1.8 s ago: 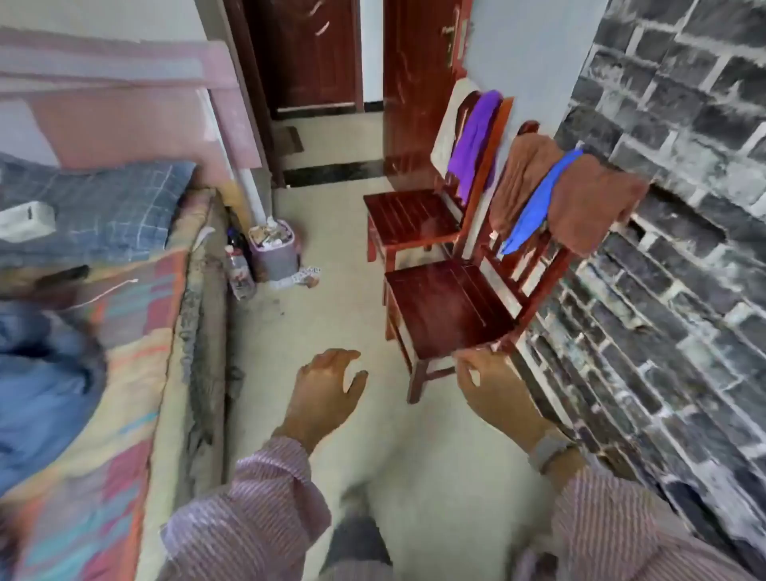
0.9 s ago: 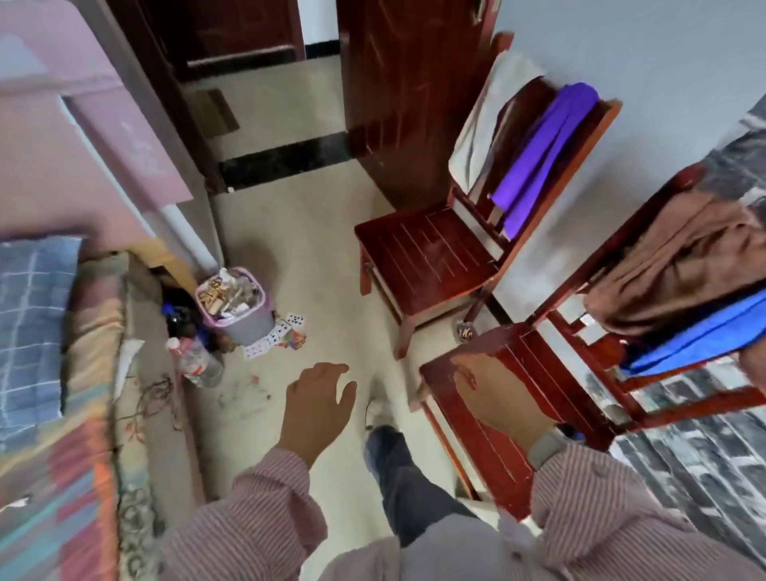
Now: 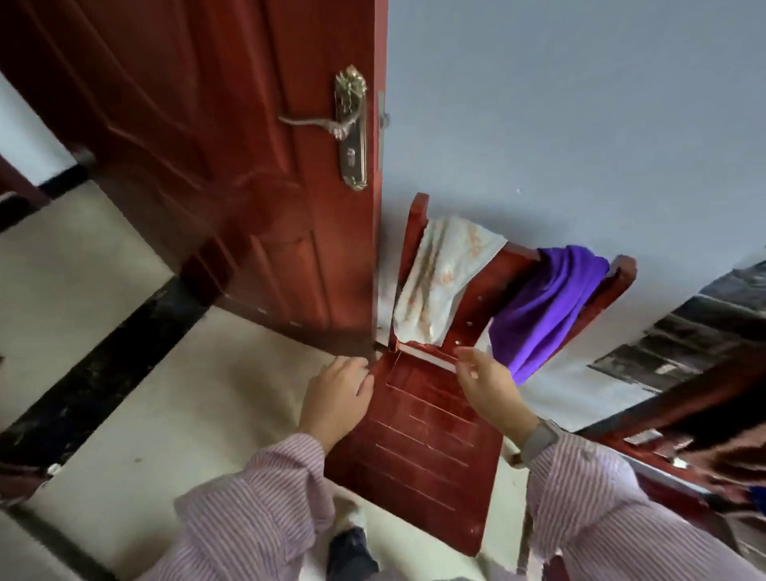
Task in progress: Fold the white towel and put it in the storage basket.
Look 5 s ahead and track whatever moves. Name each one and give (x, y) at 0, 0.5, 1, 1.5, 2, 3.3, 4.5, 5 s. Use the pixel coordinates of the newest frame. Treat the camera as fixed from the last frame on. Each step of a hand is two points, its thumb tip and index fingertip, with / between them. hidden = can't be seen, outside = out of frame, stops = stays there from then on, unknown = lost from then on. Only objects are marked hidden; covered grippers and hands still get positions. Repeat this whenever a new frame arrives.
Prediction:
white towel with orange pattern: (438, 273) (443, 271) (492, 333) (445, 397) (438, 457) (457, 434) (458, 422) (443, 446)
left hand: (368, 369)/(366, 354) (406, 254)/(408, 239) (484, 287)/(491, 296) (392, 378)/(385, 384) (409, 383)/(399, 383) (402, 375)/(392, 361) (378, 380)/(384, 367) (363, 380)/(373, 381)
right hand: (458, 362)/(454, 352) (467, 244)/(469, 248) (522, 322)/(519, 326) (522, 464)/(522, 462) (563, 450)/(558, 441) (575, 458)/(558, 449) (555, 465)/(558, 440) (541, 454)/(547, 461)

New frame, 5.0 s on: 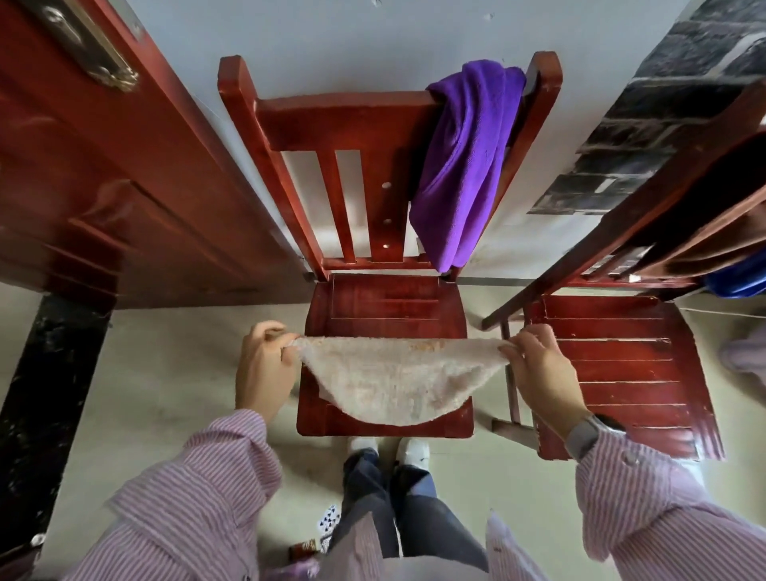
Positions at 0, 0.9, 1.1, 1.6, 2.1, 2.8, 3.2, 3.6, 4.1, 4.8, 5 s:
white towel with orange pattern: (401, 374) (377, 351) (378, 369) (378, 368) (381, 371) (379, 393) (377, 392) (379, 390) (389, 325) (398, 308) (405, 297)
left hand: (280, 348)/(294, 341) (295, 405)/(306, 398) (304, 420)/(307, 425) (322, 349)/(326, 343) (334, 304)/(336, 300) (328, 344)/(330, 343) (329, 345)/(329, 343) (318, 349)/(321, 345) (284, 314)/(290, 310) (290, 263)/(290, 260) (299, 266)/(299, 261)
right hand: (504, 341)/(511, 344) (456, 422)/(453, 418) (446, 443)/(444, 439) (438, 361)/(433, 358) (430, 316)/(433, 311) (438, 350)/(439, 350) (436, 348)/(438, 348) (458, 354)/(463, 360) (501, 334)/(499, 334) (555, 277)/(546, 273) (548, 269)/(542, 267)

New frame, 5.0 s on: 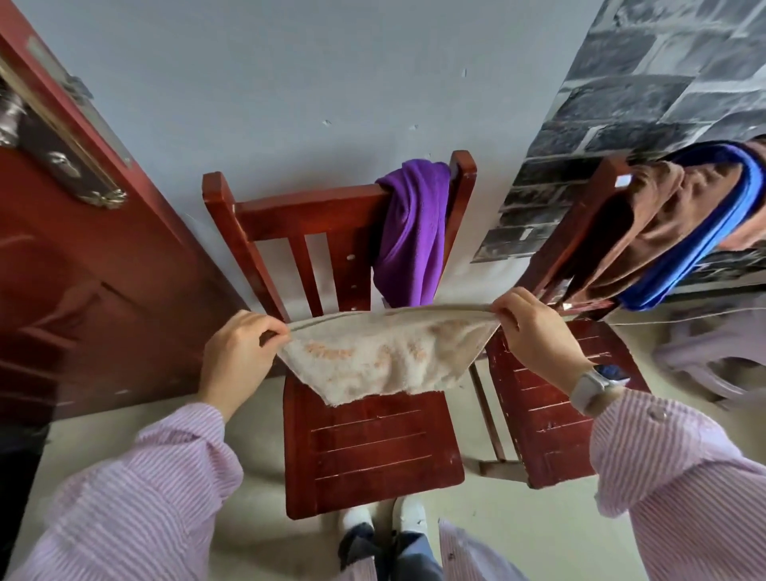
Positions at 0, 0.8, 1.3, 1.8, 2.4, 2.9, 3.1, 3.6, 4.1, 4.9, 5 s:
white towel with orange pattern: (385, 351) (371, 348) (366, 350) (372, 354) (365, 355) (347, 338) (353, 377) (361, 438) (357, 410) stops
left hand: (286, 338)/(286, 334) (267, 328)/(268, 317) (265, 343)/(275, 333) (271, 354)/(279, 337) (248, 355)/(258, 349) (224, 361)/(243, 345) (246, 428)/(264, 416) (284, 512)/(291, 512) (284, 388)/(291, 387) (293, 376)/(293, 375) (292, 374)/(285, 372)
right hand: (497, 309)/(492, 308) (490, 311)/(485, 308) (494, 313)/(477, 306) (491, 318)/(477, 313) (480, 315)/(470, 308) (462, 329)/(455, 325) (450, 396)/(444, 392) (448, 494)/(441, 495) (422, 379)/(422, 378) (420, 360)/(417, 359) (415, 361)/(415, 352)

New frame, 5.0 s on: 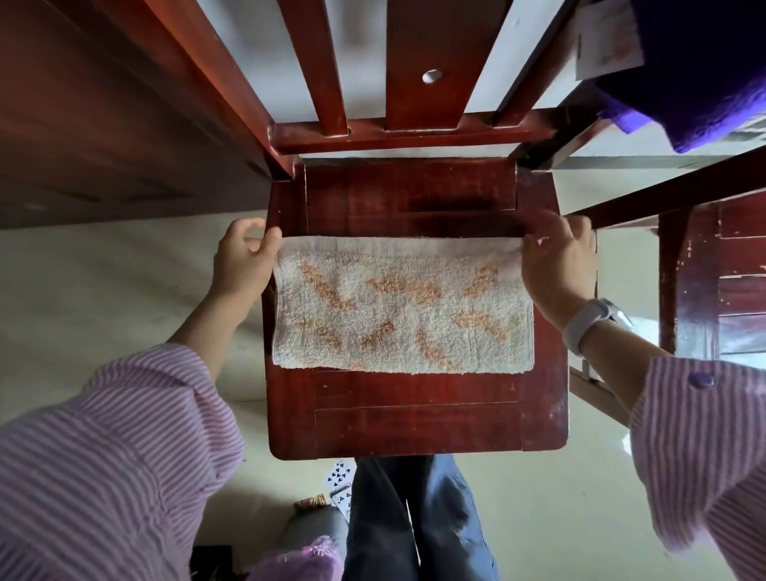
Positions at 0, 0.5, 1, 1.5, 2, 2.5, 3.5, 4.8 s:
white towel with orange pattern: (403, 304) (409, 303) (403, 303) (399, 305) (405, 306) (401, 303) (392, 306) (335, 302)
left hand: (277, 227)/(265, 219) (279, 304)/(283, 316) (276, 253)/(269, 256) (358, 324)/(352, 286) (362, 324)/(348, 278) (404, 330)/(397, 285) (379, 290)/(395, 284) (284, 246)/(286, 279)
right hand: (532, 235)/(533, 213) (346, 299)/(337, 268) (347, 296)/(343, 265) (408, 304)/(402, 265) (471, 297)/(473, 252) (511, 298)/(521, 279) (451, 288)/(450, 285) (338, 321)/(330, 288)

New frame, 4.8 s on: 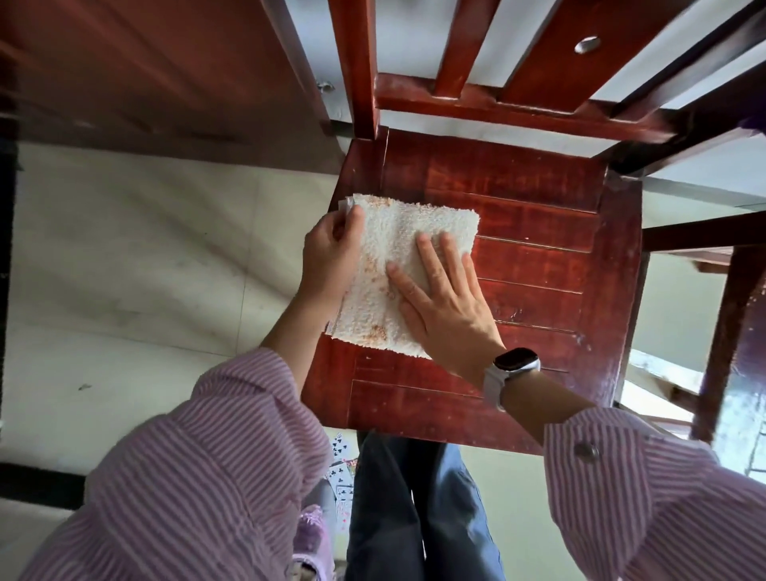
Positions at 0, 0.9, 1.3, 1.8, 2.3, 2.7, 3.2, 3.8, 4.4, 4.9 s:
white towel with orange pattern: (401, 273) (399, 276) (433, 273) (468, 264) (461, 266) (474, 268) (463, 268) (465, 270) outside hidden
left hand: (361, 205)/(358, 240) (337, 244)/(322, 216) (387, 236)/(374, 201) (395, 269)/(390, 271) (385, 260)/(374, 252) (447, 247)/(460, 203) (444, 251)/(445, 203) (410, 228)/(409, 245) (664, 433)/(669, 332) unknown
right hand: (400, 293)/(394, 259) (440, 291)/(458, 279) (475, 290)/(496, 287) (525, 300)/(522, 304) (494, 326)/(500, 324) (503, 263)/(500, 224) (481, 270)/(487, 225) (512, 263)/(516, 271) outside unknown

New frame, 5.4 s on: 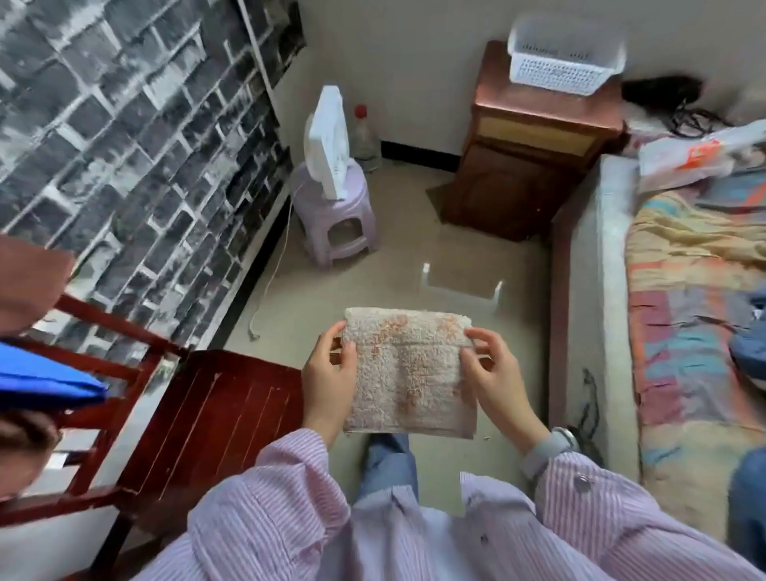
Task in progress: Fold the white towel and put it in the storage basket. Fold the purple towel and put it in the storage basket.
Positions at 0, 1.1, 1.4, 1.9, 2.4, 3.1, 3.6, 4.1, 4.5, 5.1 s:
white towel with orange pattern: (408, 371) (574, 8) (563, 20) (549, 50) (546, 53) outside hidden hidden hidden hidden
left hand: (349, 339)/(348, 320) outside (538, 14)/(531, 11) (538, 49)/(536, 37) (543, 52)/(537, 39) outside (393, 173)/(369, 189) (293, 543)/(265, 555) outside unknown
right hand: (462, 346)/(459, 330) (608, 1)/outside (586, 24)/(588, 18) (568, 61)/(565, 57) (548, 63)/(546, 63) outside (420, 126)/(406, 147) (291, 428)/(278, 441) outside outside

